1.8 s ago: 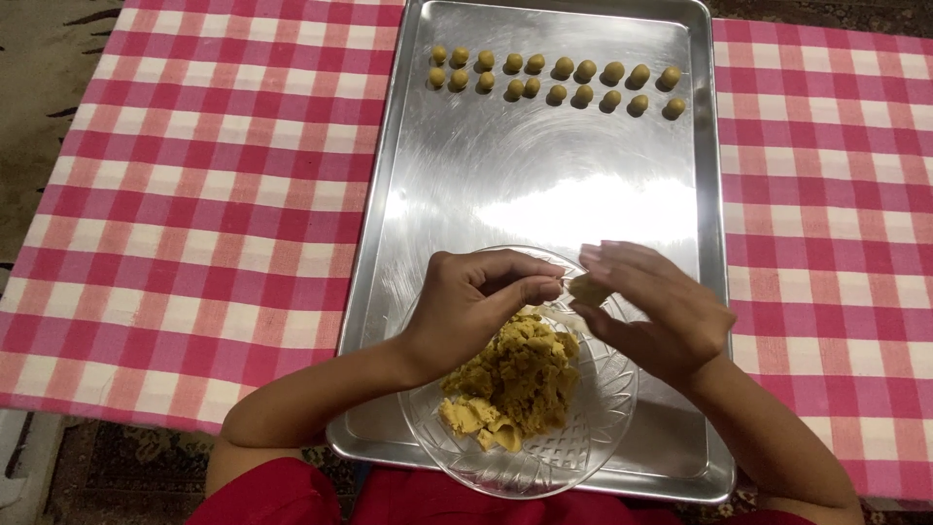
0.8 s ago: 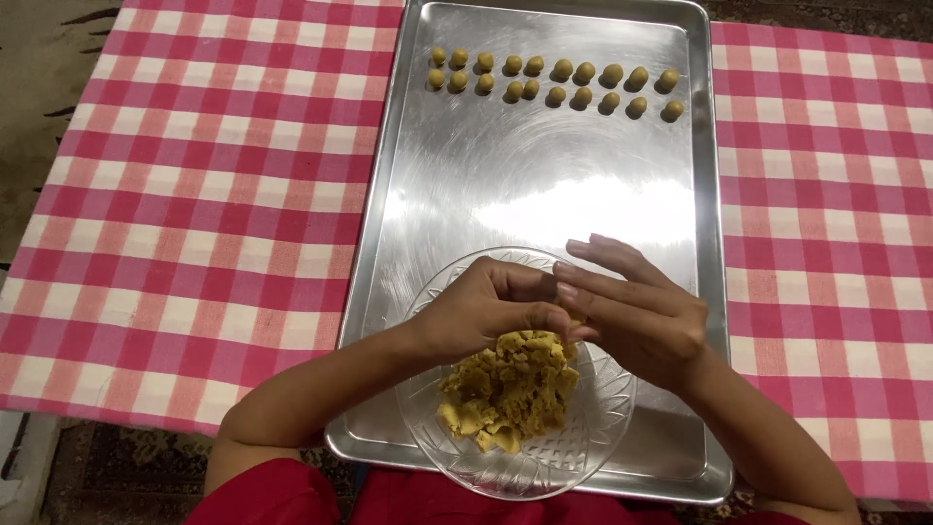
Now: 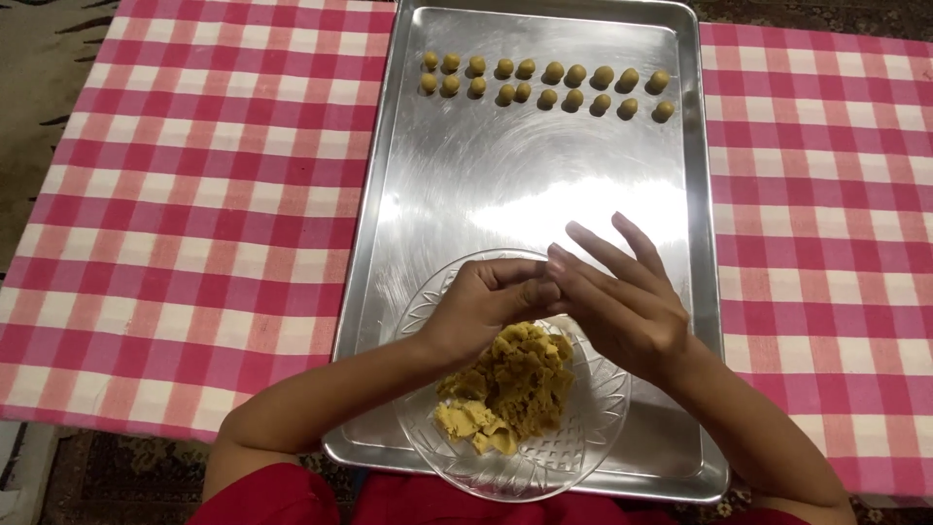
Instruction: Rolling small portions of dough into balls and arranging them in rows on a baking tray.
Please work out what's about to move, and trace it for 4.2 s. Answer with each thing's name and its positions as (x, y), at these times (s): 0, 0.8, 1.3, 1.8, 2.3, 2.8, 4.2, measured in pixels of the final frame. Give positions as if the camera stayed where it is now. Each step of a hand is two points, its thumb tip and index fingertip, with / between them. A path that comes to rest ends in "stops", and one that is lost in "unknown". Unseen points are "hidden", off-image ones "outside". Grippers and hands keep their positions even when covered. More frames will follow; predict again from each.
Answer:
left hand: (556, 282)/(573, 267) (561, 300)/(577, 281) (564, 286)/(580, 267) (560, 276)/(581, 263) (549, 268)/(574, 262) (561, 279)/(582, 277) (565, 293)/(579, 274)
right hand: (543, 298)/(542, 268) (538, 300)/(534, 260) (548, 294)/(543, 254) (541, 284)/(543, 250) (539, 290)/(549, 258) (537, 288)/(530, 250) (545, 293)/(539, 264)

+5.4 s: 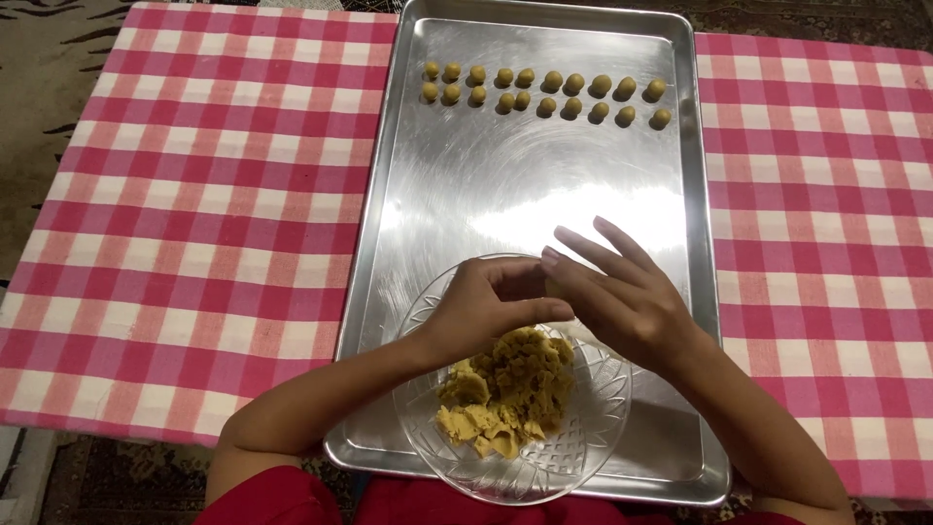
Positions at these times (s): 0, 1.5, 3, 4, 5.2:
left hand: (571, 307)/(578, 279) (566, 308)/(577, 302) (562, 305)/(578, 286) (554, 300)/(564, 287) (554, 305)/(572, 316)
right hand: (556, 288)/(537, 267) (547, 305)/(534, 275) (553, 302)/(534, 274) (539, 311)/(528, 267) (550, 329)/(533, 282)

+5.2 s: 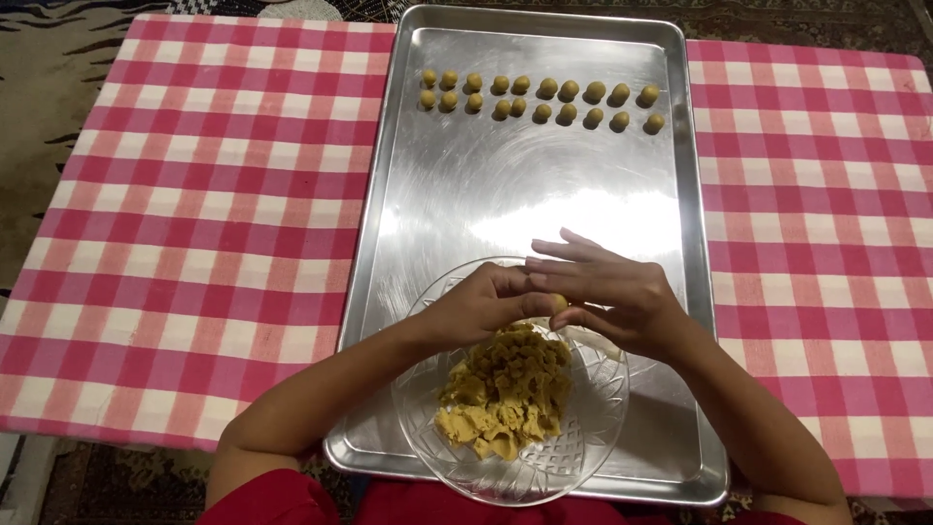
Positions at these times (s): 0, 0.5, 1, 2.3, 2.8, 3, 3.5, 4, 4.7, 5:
yellow dough ball: (557, 303) (557, 286) hidden hidden (536, 318) hidden hidden hidden (527, 305) hidden
left hand: (550, 306)/(567, 317) (551, 296)/(567, 276) (534, 263)/(576, 264) (522, 215)/(597, 204) (520, 214)/(597, 201) (515, 213)/(597, 207) (519, 210)/(604, 213) (512, 206)/(603, 220) (515, 212)/(580, 192) (496, 198)/(562, 172)
right hand: (546, 331)/(529, 284) (541, 315)/(538, 255) (539, 289)/(533, 255) (492, 488)/(450, 431) (485, 482)/(443, 447) (517, 398)/(490, 332) (480, 452)/(442, 411) (479, 447)/(434, 428) (556, 344)/(515, 213) (511, 396)/(500, 293)

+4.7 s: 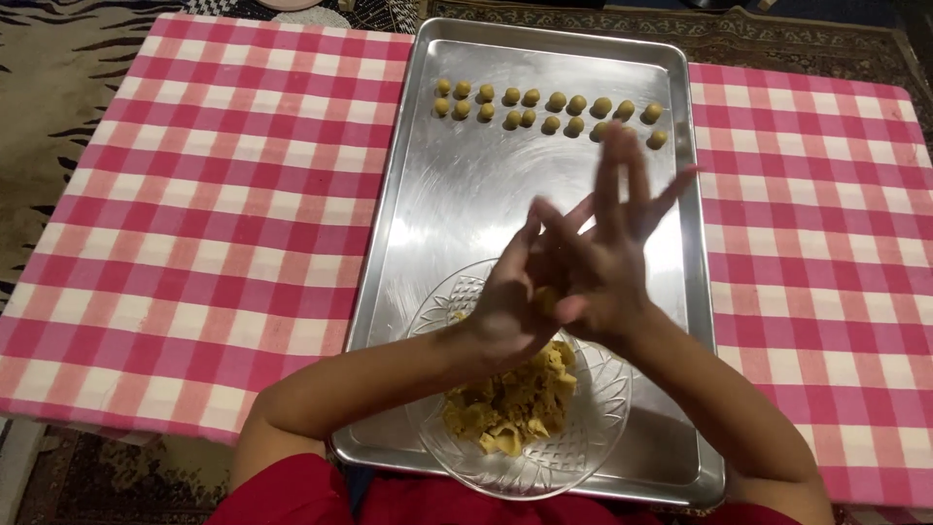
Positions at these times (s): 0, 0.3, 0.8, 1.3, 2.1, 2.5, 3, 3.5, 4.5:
yellow dough ball: (545, 299) hidden hidden hidden hidden (533, 305) (524, 323) (527, 314) (581, 287)
left hand: (536, 213)/(594, 197) (516, 199)/(578, 179) (552, 249)/(578, 197) (547, 211)/(603, 209) (539, 204)/(604, 204) (531, 209)/(595, 214) (503, 222)/(572, 209) (490, 215)/(569, 213) (572, 259)/(595, 263)
right hand: (575, 334)/(540, 210) (529, 385)/(525, 283) (507, 464)/(483, 393) (482, 468)/(447, 445) (497, 436)/(444, 370) (561, 317)/(550, 263) (511, 357)/(516, 298) (524, 348)/(519, 293) (569, 313)/(573, 256)

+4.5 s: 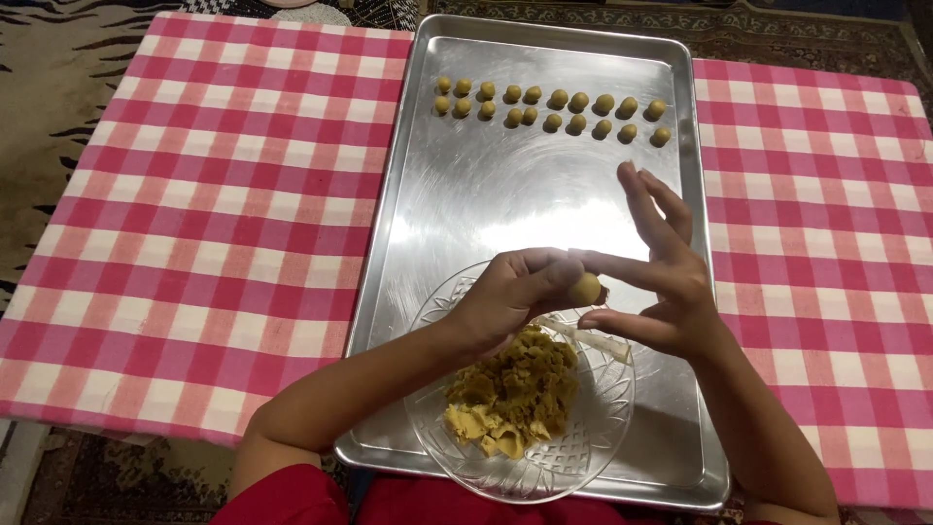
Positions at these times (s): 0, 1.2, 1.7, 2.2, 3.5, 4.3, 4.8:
left hand: (574, 260)/(597, 263) (585, 268)/(600, 253) (587, 270)/(600, 251) (593, 302)/(587, 234) (590, 297)/(599, 274) (594, 295)/(595, 258) (588, 284)/(591, 253)
right hand: (572, 316)/(575, 257) (573, 280)/(583, 264) (571, 291)/(577, 249) (644, 302)/(606, 248) (587, 301)/(574, 272) (584, 295)/(570, 272) (570, 302)/(580, 256)

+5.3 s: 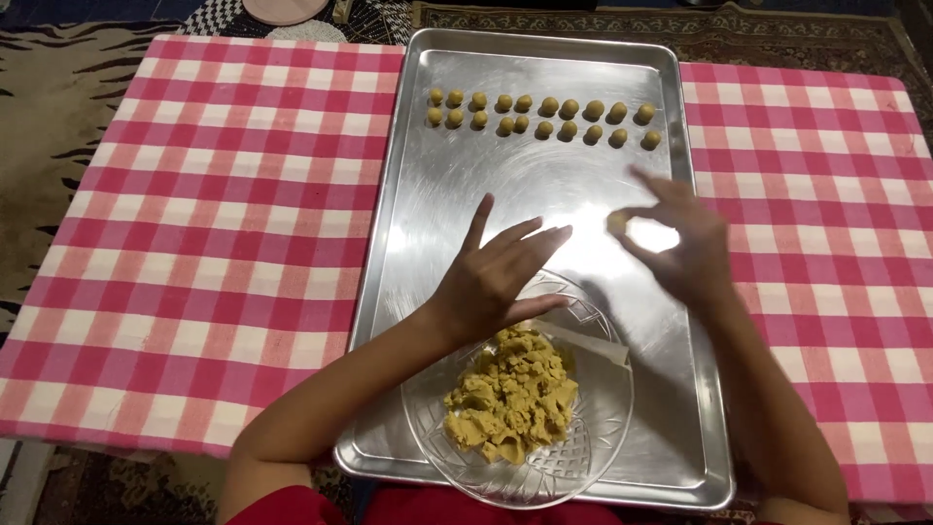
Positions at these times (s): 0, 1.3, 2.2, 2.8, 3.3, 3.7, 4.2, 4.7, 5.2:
yellow dough ball: (618, 223) (649, 163) stops
small lump of yellow dough: hidden hidden (501, 297) (509, 303) (505, 300) (506, 314) (510, 303) (527, 294) (536, 300)
translucent plastic spoon: (583, 341) (583, 341) (543, 314) (546, 315) (546, 318) (548, 317) (545, 325) hidden hidden
left hand: (573, 298)/(567, 234) (522, 276)/(522, 235) (492, 307)/(503, 276) (499, 316)/(508, 292) (510, 327)/(525, 302) (510, 320)/(521, 308) (514, 296)/(525, 281) (533, 284)/(549, 288) (536, 298)/(552, 286)
right hand: (613, 225)/(622, 212) (638, 168)/(646, 151) (559, 334)/(569, 331) (563, 334)/(572, 333) (557, 336)/(567, 336) (565, 338)/(573, 337) (566, 342)/(569, 328) (530, 311)/(524, 263) (547, 311)/(527, 268)

